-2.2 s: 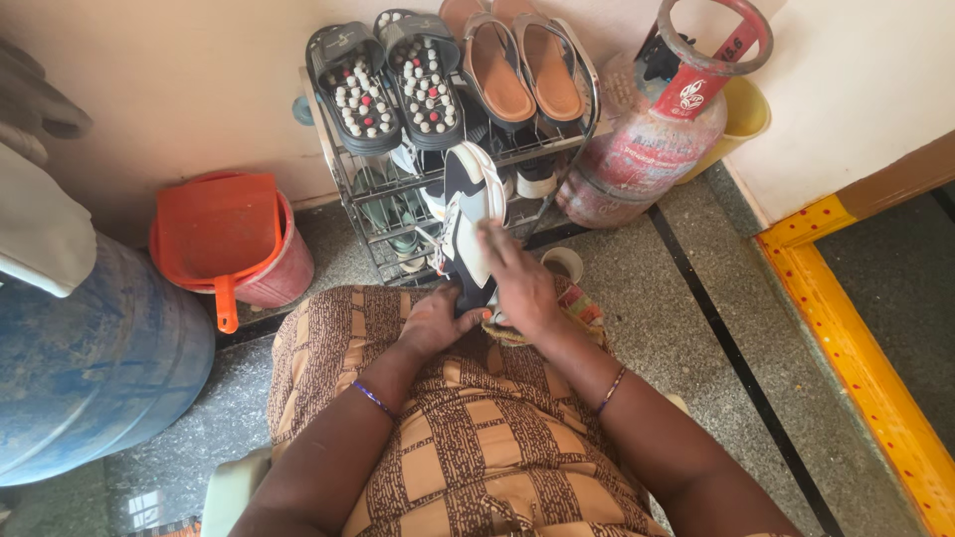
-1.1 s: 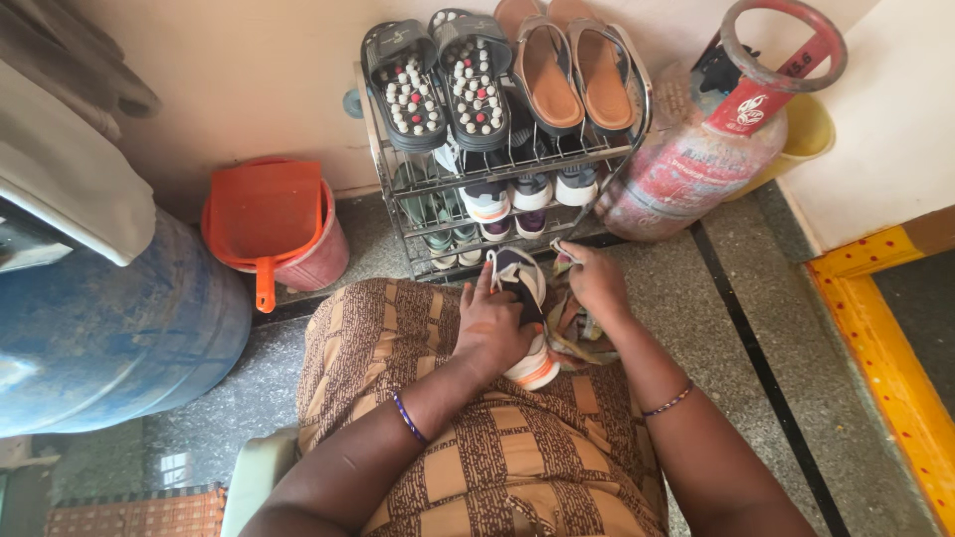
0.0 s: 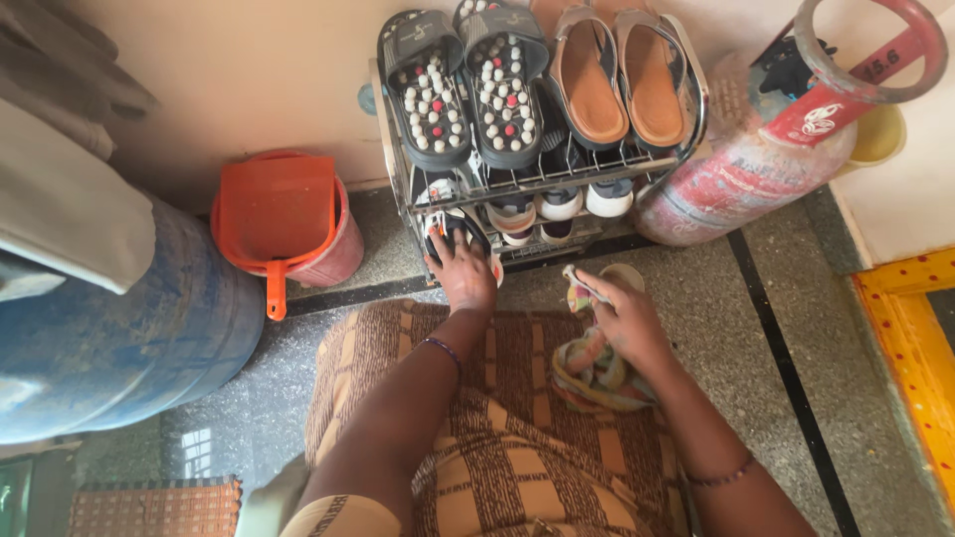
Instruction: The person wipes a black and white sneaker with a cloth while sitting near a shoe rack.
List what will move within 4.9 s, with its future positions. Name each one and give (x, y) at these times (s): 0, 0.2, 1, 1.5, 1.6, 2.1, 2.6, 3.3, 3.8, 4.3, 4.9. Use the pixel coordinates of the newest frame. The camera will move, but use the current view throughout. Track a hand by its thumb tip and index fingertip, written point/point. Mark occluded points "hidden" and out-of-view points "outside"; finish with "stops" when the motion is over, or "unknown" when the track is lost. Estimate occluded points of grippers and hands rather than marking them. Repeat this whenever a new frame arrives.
black and white sneaker with orange accents: (452, 231) (445, 210) (438, 199) stops
black and white sneaker with orange accents: (509, 206) (509, 206) (508, 168) (519, 189) (514, 197) (507, 234) (510, 234) (493, 233) (520, 239) (505, 250) (508, 252)
multicoloured cloth: (594, 362) (602, 375) (591, 348) (583, 346) (576, 344) (563, 339) (610, 318) (592, 328) (612, 339) (600, 345) (589, 344)
left hand: (478, 263)/(472, 249) (471, 239)/(470, 231) (534, 215)/(525, 192) (530, 224)/(520, 209) (534, 238)/(522, 225) (520, 253)/(506, 241) (519, 245)/(527, 255) (535, 272)/(534, 255) (528, 267)/(533, 266) (525, 272)/(530, 265) (523, 272)/(526, 261)
right hand: (597, 303)/(579, 267) (598, 315)/(582, 280) (580, 307)/(567, 269) (574, 296)/(568, 264) (569, 294)/(564, 263) (571, 283)/(571, 259) (532, 277)/(537, 239) (572, 274)/(556, 246) (566, 298)/(543, 273) (580, 285)/(561, 269) (591, 274)/(582, 253)

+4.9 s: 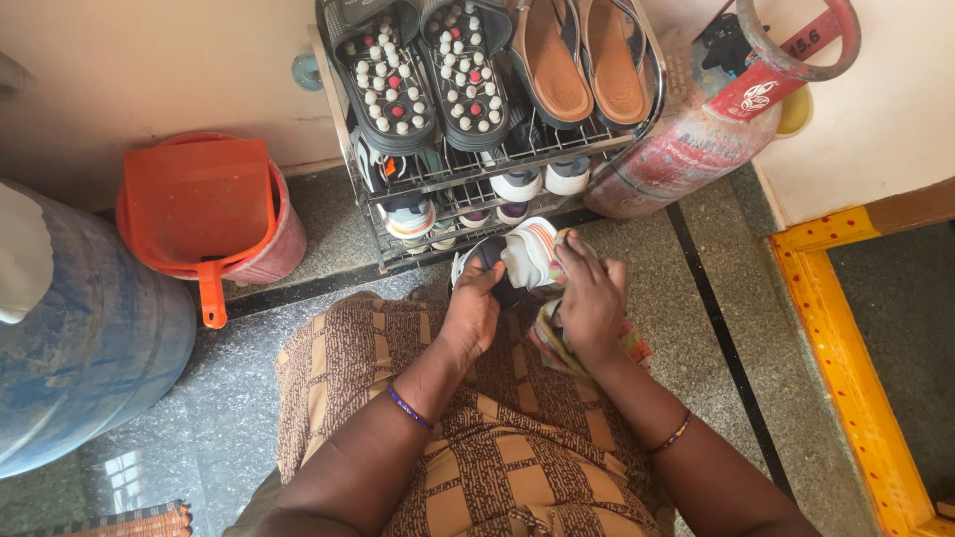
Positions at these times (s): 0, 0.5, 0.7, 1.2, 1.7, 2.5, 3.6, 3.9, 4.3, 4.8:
black and white sneaker with orange accents: (507, 261) (503, 276) (497, 281) (496, 280) (506, 260) (496, 259) (493, 274) (507, 241) (495, 242) (495, 242)
multicoloured cloth: (575, 337) (576, 337) (603, 341) (583, 342) (580, 338) (600, 340) (568, 342) (568, 341) (575, 343) (578, 340)
left hand: (500, 266)/(502, 254) (507, 257)/(496, 261) (529, 278)/(525, 269) (496, 256)/(532, 261) (469, 243)/(499, 235) (463, 243)/(495, 241) (536, 313)/(525, 283) (517, 310)/(531, 295) (529, 297)/(525, 277) (525, 298)/(519, 277)
right hand: (572, 266)/(563, 245) (563, 271)/(557, 247) (532, 292)/(523, 280) (545, 269)/(533, 250) (556, 269)/(552, 245) (551, 292)/(528, 260) (564, 279)/(562, 260) (567, 284)/(563, 260) (552, 291)/(542, 259) (544, 282)/(532, 259)

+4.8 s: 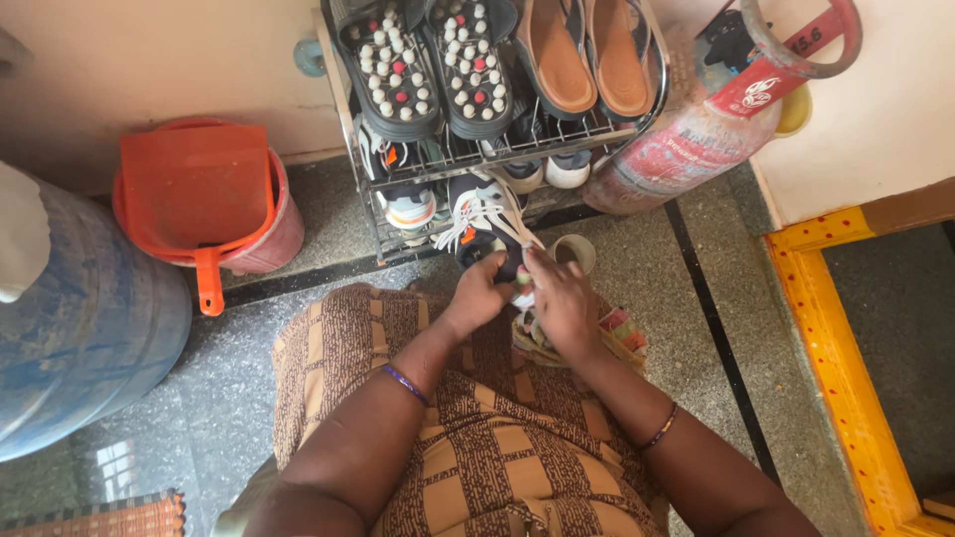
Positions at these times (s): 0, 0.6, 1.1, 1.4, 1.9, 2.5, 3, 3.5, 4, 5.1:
left hand: (520, 289)/(514, 268) (522, 292)/(519, 266) (512, 295)/(517, 270) (511, 291)/(518, 265) (517, 295)/(517, 268) (509, 292)/(516, 264) (515, 289)/(512, 263) (511, 292)/(500, 245) (498, 265)/(507, 259) (495, 268)/(494, 267)
right hand: (539, 273)/(528, 249) (545, 274)/(536, 248) (537, 280)/(528, 252) (543, 270)/(538, 245) (540, 283)/(533, 251) (550, 287)/(544, 256) (548, 280)/(534, 247) (536, 281)/(523, 258) (530, 294)/(511, 266) (528, 265)/(519, 244)

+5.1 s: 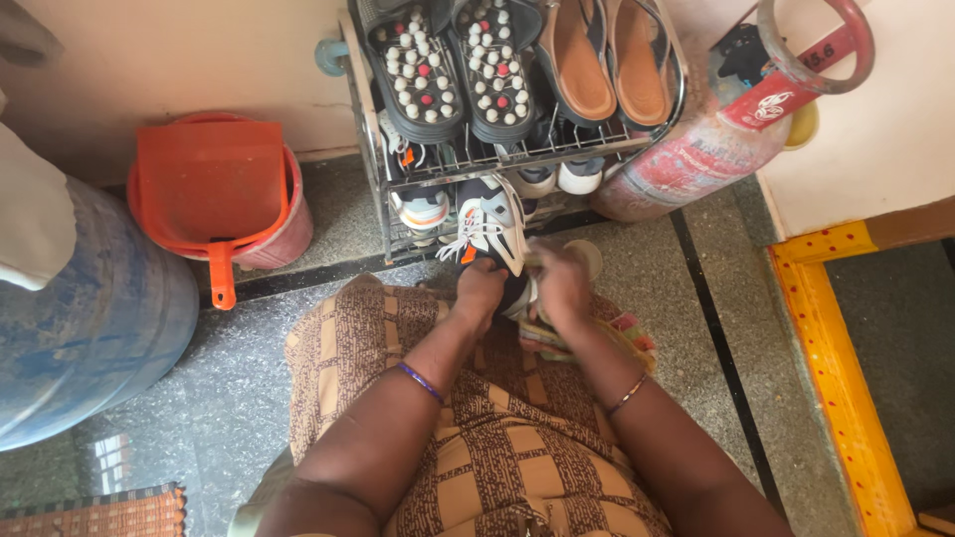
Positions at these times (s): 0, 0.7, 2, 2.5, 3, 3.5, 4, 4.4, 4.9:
multicoloured cloth: (575, 328) (570, 326) (577, 325) (590, 327) (543, 312) (554, 318) (593, 318) (606, 330) (611, 331)
left hand: (506, 270)/(504, 269) (502, 270)/(503, 273) (486, 270)/(494, 273) (492, 277)/(494, 274) (502, 280)/(501, 274) (507, 280)/(504, 271) (511, 278)/(508, 276) (496, 255)/(493, 266) (488, 246)/(477, 248)
right hand: (540, 269)/(531, 247) (539, 252)/(539, 241) (517, 255)/(495, 241) (513, 272)/(487, 257) (503, 230)/(484, 220) (503, 256)/(480, 250) (537, 268)/(522, 231) (536, 307)/(518, 271) (550, 294)/(527, 254)

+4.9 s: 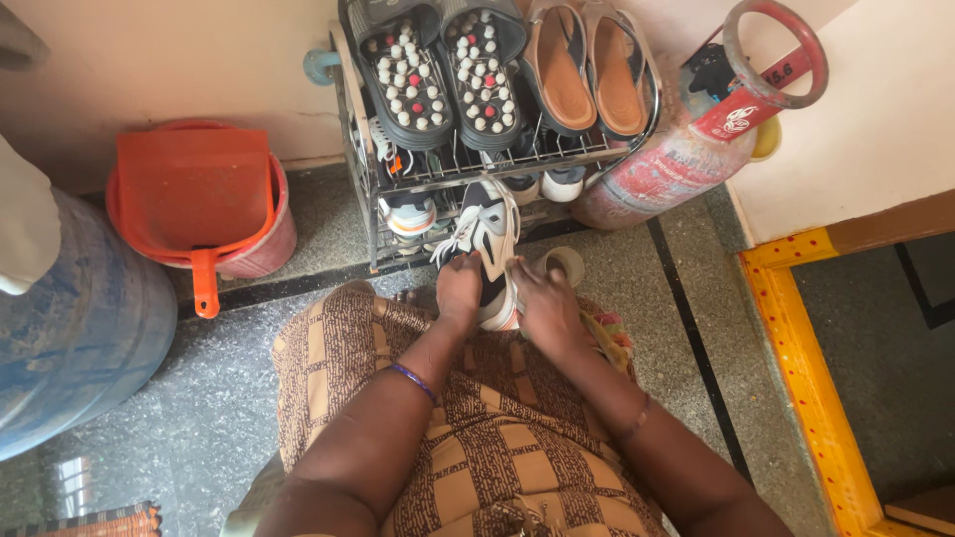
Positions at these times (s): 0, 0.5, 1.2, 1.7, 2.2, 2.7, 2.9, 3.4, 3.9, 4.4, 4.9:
black and white sneaker with orange accents: (486, 246) (486, 246) (491, 247) (526, 256) (535, 256) (541, 254) (539, 254) (543, 258) (568, 274) (557, 279) (554, 279)
multicoloured cloth: (594, 331) (597, 330) (563, 314) (553, 330) (545, 338) (557, 333) (548, 338) (554, 338) (572, 336) (562, 340) (564, 337)
left hand: (474, 251)/(463, 255) (468, 252)/(478, 260) (463, 238)/(472, 238) (494, 248)/(506, 248) (498, 254)/(505, 255) (503, 259)/(513, 264) (499, 258)/(511, 260) (507, 262)/(518, 270) (531, 279)/(529, 291) (532, 275)/(531, 294) (537, 281)/(537, 294)
right hand: (535, 297)/(513, 258) (522, 297)/(506, 272) (586, 282)/(562, 269) (571, 271)/(550, 235) (572, 322)/(545, 314) (575, 281)/(560, 256) (570, 309)/(548, 289) (561, 337)/(558, 303) (608, 293)/(603, 256) (604, 290)/(585, 243) (589, 270)/(586, 240)

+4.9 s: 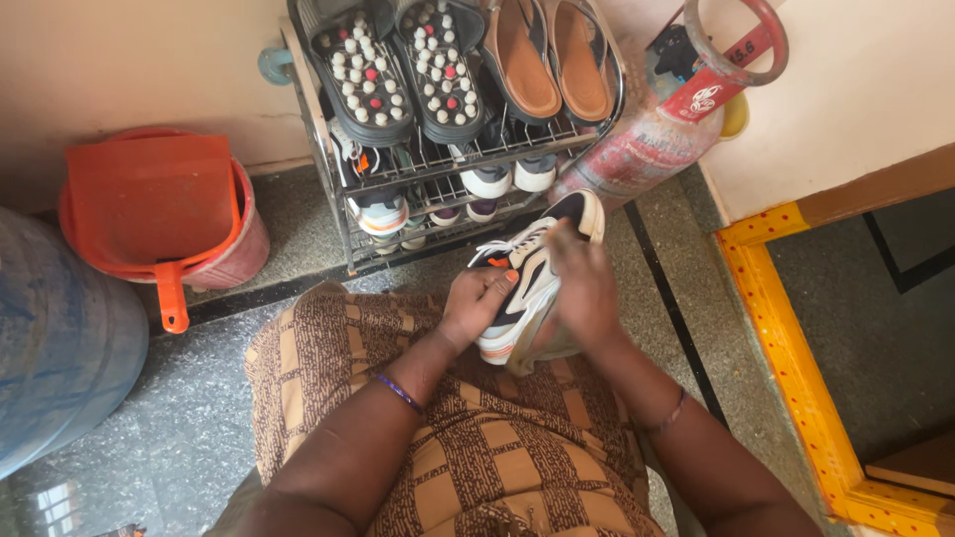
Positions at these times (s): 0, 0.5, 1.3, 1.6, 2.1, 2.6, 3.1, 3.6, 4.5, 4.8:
black and white sneaker with orange accents: (530, 273) (526, 262) (499, 247) (501, 245) (500, 233) (504, 235) (502, 239) (541, 239) (544, 235) (531, 244)
multicoloured cloth: (543, 331) (570, 329) (572, 325) (543, 332) (544, 314) (544, 317) (541, 316) (564, 315) (553, 310) (558, 309)
left hand: (513, 277)/(514, 289) (496, 264)/(501, 274) (465, 241)/(472, 262) (468, 246)/(473, 263) (463, 242)/(457, 271) (463, 247)/(474, 266) (470, 253)/(475, 276) (528, 300)/(510, 307) (492, 251)/(494, 260) (492, 255)/(492, 273)
right hand: (565, 262)/(560, 231) (532, 291)/(513, 256) (526, 288)/(520, 251) (553, 268)/(530, 227) (557, 253)/(549, 217) (534, 255)/(519, 235) (550, 246)/(530, 219) (609, 231)/(583, 227) (583, 230)/(585, 219) (579, 232)/(583, 224)

